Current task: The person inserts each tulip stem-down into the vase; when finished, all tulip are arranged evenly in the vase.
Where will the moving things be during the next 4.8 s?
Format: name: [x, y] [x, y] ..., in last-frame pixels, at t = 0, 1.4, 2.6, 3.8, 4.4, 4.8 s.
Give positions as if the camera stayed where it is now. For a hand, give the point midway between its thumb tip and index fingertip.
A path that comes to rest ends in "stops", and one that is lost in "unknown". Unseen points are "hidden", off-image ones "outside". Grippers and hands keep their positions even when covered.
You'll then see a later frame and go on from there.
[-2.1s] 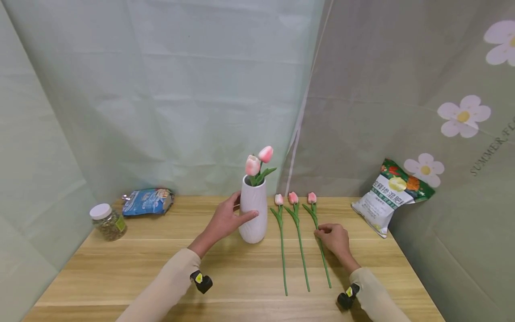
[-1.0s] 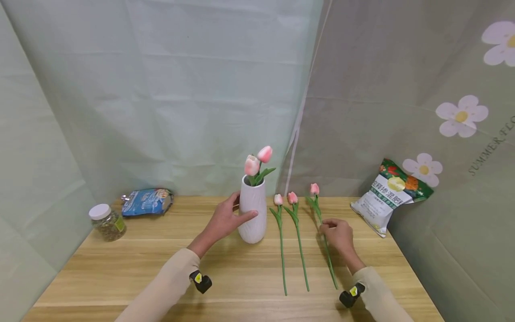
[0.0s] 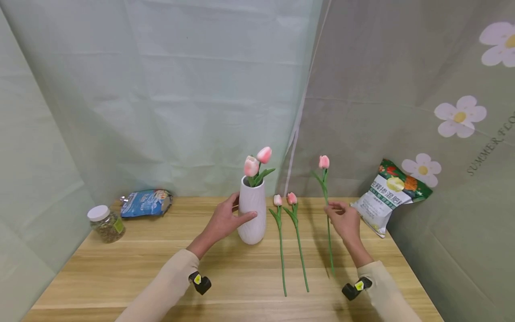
pink tulip with green stem: [327, 202] [329, 172] [336, 149] [340, 131] [330, 133] [317, 143]
right hand: [318, 206] [320, 177] [322, 158] [316, 141] [307, 142] [296, 151]

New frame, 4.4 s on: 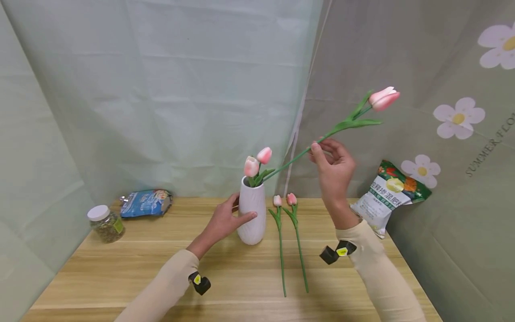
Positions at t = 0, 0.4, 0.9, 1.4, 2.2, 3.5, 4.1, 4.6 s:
pink tulip with green stem: [330, 134] [317, 144] [301, 155] [288, 159] [269, 167] [257, 176] stops
right hand: [307, 142] [296, 152] [281, 164] [268, 170] [260, 172] [278, 192] [286, 209] [291, 223]

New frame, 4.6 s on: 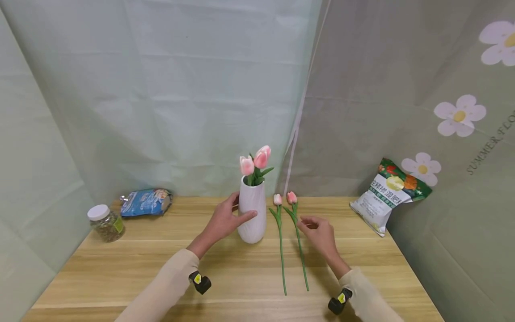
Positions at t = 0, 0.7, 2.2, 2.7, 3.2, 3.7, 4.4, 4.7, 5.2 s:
pink tulip with green stem: [298, 231] [298, 231] [297, 230] [298, 230] [300, 229] [305, 222] [311, 210] [313, 202] [315, 191]
right hand: [291, 221] [290, 229] [287, 232] [289, 232] [293, 232] [297, 226] [302, 212] [304, 206] [306, 194]

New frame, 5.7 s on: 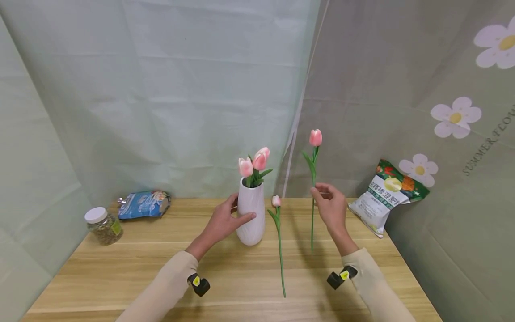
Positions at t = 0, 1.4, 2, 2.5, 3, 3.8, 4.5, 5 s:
pink tulip with green stem: [314, 183] [318, 162] [324, 153] [331, 143] [334, 134] [326, 133] [311, 140] [296, 152]
right hand: [305, 187] [306, 169] [312, 159] [315, 149] [315, 140] [309, 138] [293, 148] [281, 159]

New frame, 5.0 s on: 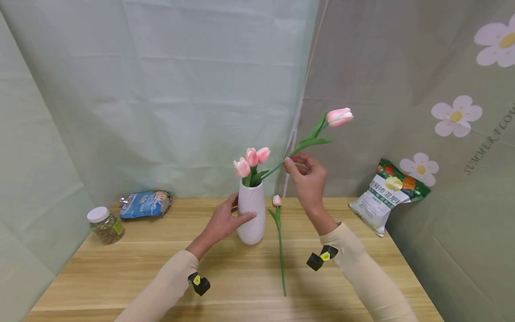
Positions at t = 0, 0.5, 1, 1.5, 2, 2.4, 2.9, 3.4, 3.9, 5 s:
pink tulip with green stem: [295, 151] [286, 159] [277, 164] [270, 167] [267, 168] [266, 170] [264, 170] stops
right hand: [280, 159] [270, 167] [262, 172] [256, 176] [253, 177] [254, 178] [257, 176] [255, 180] [259, 182] [272, 214]

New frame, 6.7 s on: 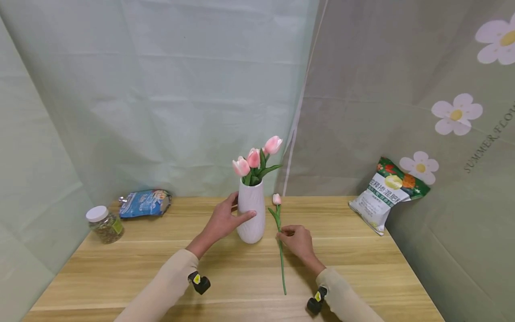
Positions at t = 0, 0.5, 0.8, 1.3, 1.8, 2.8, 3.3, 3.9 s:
pale pink tulip with green stem: [279, 232] [279, 232] [279, 232] [280, 232] [283, 232] [292, 217] [297, 207] [302, 193]
right hand: [270, 233] [270, 234] [269, 235] [271, 235] [275, 234] [284, 219] [288, 210] [293, 195]

